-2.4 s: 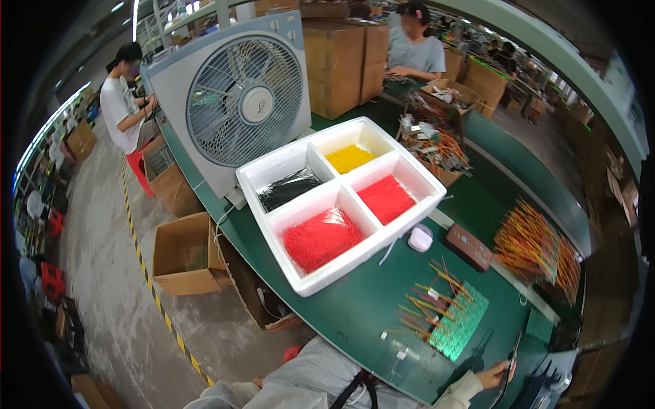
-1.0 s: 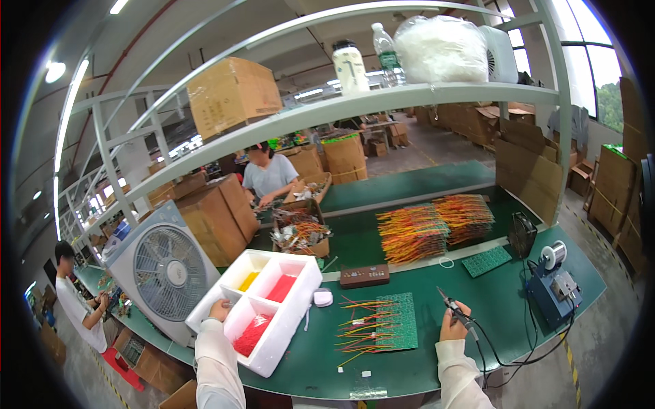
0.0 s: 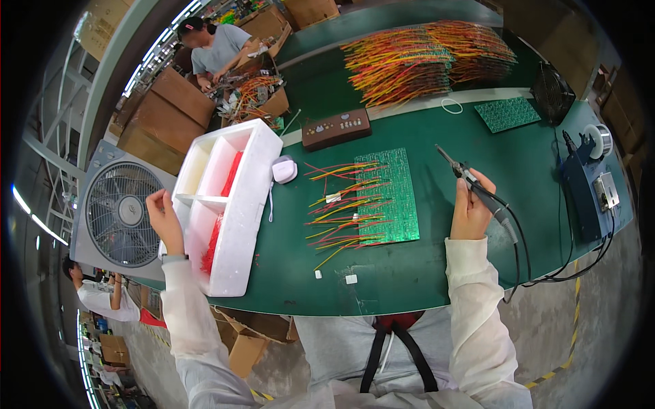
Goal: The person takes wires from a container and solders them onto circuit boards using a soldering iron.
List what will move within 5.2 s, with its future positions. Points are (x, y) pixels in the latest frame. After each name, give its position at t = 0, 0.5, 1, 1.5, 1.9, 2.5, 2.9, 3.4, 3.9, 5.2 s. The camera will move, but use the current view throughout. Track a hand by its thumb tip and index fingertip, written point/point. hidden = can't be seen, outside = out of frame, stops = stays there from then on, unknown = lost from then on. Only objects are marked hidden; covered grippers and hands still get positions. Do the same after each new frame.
soldering iron: (477, 188) (474, 186) (479, 207) (468, 219) (465, 217) (465, 220) (462, 219) (464, 223) (461, 226) (465, 221)
left hand: (169, 196)/(168, 195) (386, 208)/(384, 202) (390, 218)/(388, 214) (392, 220)/(391, 215) stops
right hand: (460, 183)/(468, 173) (458, 183)/(468, 174) (467, 214)/(481, 199) (458, 223)/(472, 211) (455, 223)/(469, 210) (455, 226)/(468, 213) (451, 225)/(466, 212) (453, 230)/(467, 216) (452, 232)/(463, 219) (456, 225)/(468, 214)

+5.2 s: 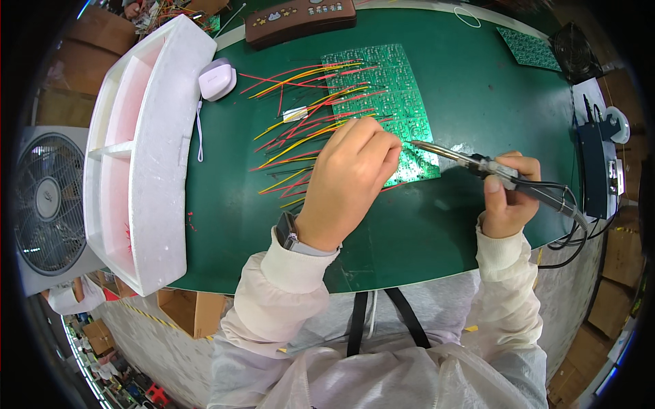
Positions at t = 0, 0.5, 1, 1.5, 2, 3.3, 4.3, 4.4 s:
soldering iron: (498, 171) (525, 156) (524, 155) (517, 157) (527, 154) (517, 158) (500, 199) (501, 198)
left hand: (388, 153)/(391, 147) (385, 149)/(386, 145) (362, 164)/(365, 149) (88, 205)/(90, 200) (106, 197)/(108, 193) (382, 174)/(383, 169) (379, 186)/(382, 179) (380, 186)/(382, 179)
right hand: (485, 175)/(502, 162) (533, 166)/(534, 146) (521, 151)/(523, 132) (519, 159)/(509, 138) (537, 160)/(521, 138) (523, 166)/(523, 147) (510, 211)/(512, 187) (511, 209)/(512, 185)

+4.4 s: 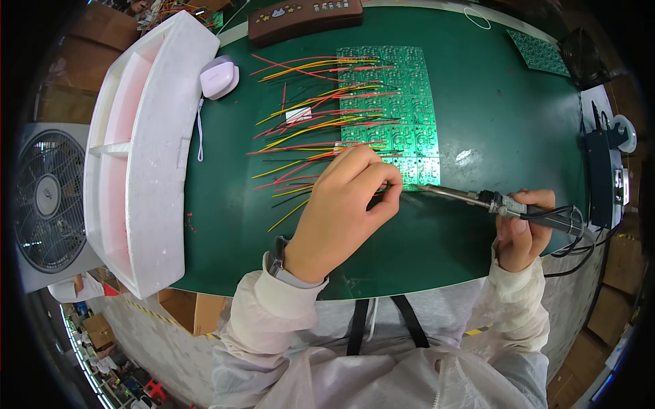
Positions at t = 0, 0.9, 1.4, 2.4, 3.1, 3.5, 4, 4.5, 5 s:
soldering iron: (509, 207) (507, 201) (507, 202) (505, 211) (505, 208) (503, 211) (503, 216) (523, 205) (530, 181)
black wire: (379, 191) (406, 184) (407, 184) (388, 188) (388, 187) (389, 187) (410, 186) hidden hidden
right hand: (519, 218)/(521, 194) (514, 208)/(515, 188) (516, 210)/(517, 189) (502, 217)/(514, 197) (504, 215)/(513, 200) (504, 217)/(514, 202) (502, 224)/(515, 205) (533, 216)/(537, 200) (538, 184)/(543, 178)

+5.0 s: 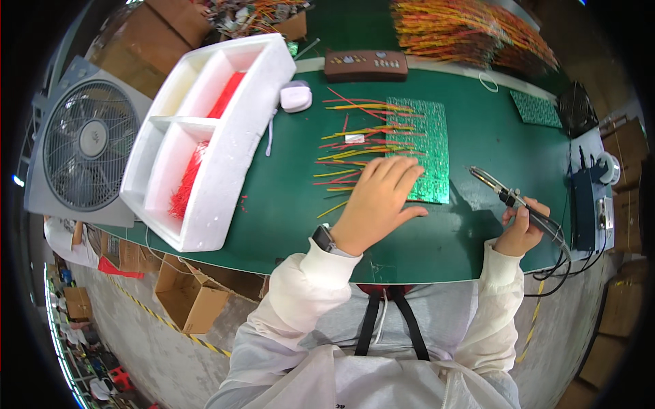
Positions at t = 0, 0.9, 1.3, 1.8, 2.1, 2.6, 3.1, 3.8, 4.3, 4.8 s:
soldering iron: (517, 202) (523, 200) (522, 196) (528, 197) (529, 136) (517, 132) (515, 133) (511, 131) (509, 133) (494, 153)
yellow wire: hidden hidden hidden hidden hidden (196, 20) (380, 93) (334, 109) (357, 101) (352, 100)
yellow wire: hidden hidden hidden hidden hidden hidden (380, 92) (384, 98) (406, 98) (357, 131)
left hand: (422, 206)/(422, 171) (228, 85)/(223, 81) (178, 67)/(182, 60) (189, 92)/(191, 92) (186, 90)/(187, 92) (195, 35)/(196, 21) (374, 93)/(373, 89) (386, 99)/(384, 93) (402, 101)/(399, 99) (411, 131)/(411, 127)
right hand: (523, 205)/(527, 200) (523, 198)/(525, 191) (525, 196)/(527, 189) (533, 199)/(534, 191) (532, 142)/(532, 137) (515, 128)/(519, 126) (512, 128)/(515, 125) (510, 126)/(513, 125) (507, 129)/(512, 128) (496, 152)/(500, 148)

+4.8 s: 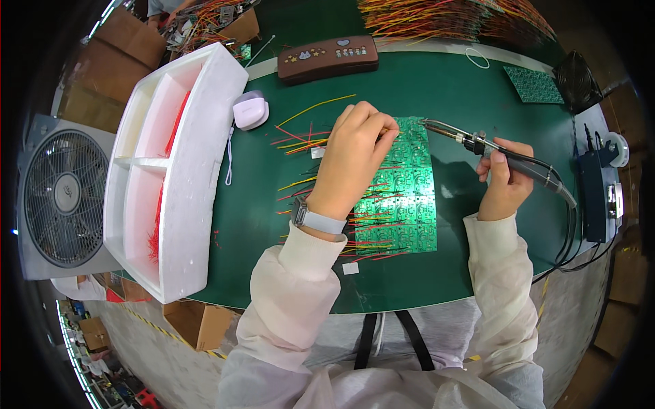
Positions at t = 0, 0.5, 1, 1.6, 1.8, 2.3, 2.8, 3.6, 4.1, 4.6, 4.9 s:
soldering iron: (493, 150) (487, 153) (485, 153) (484, 155) (482, 157) (477, 166) (496, 162) (481, 159) (479, 163) stops
right hand: (495, 149)/(499, 143) (488, 149)/(493, 151) (485, 149)/(488, 153) (485, 150)/(488, 156) (480, 155)/(483, 155) (470, 164)/(477, 157) (494, 160)/(505, 157) (475, 157)/(480, 157) (474, 162)/(480, 158) stops

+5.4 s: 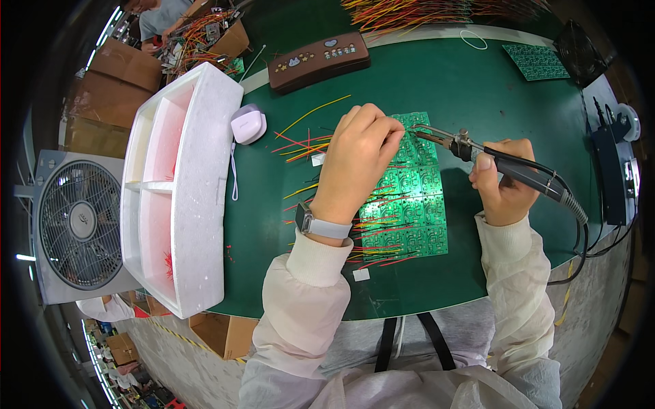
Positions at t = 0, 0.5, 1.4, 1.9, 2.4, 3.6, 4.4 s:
soldering iron: (483, 156) (508, 147) (511, 127) (507, 175) (504, 182) (498, 182) (496, 178)
yellow wire: (310, 110) (310, 110) (330, 97) (398, 155) (386, 159) (405, 156) (408, 157)
red wire: (325, 139) (334, 141) (350, 144) hidden hidden hidden hidden
right hand: (477, 158)/(486, 152) (501, 147)/(508, 144) (508, 123)/(508, 120) (498, 183)/(511, 171) (504, 178)/(508, 178) (497, 182)/(502, 181) (492, 183)/(501, 174)

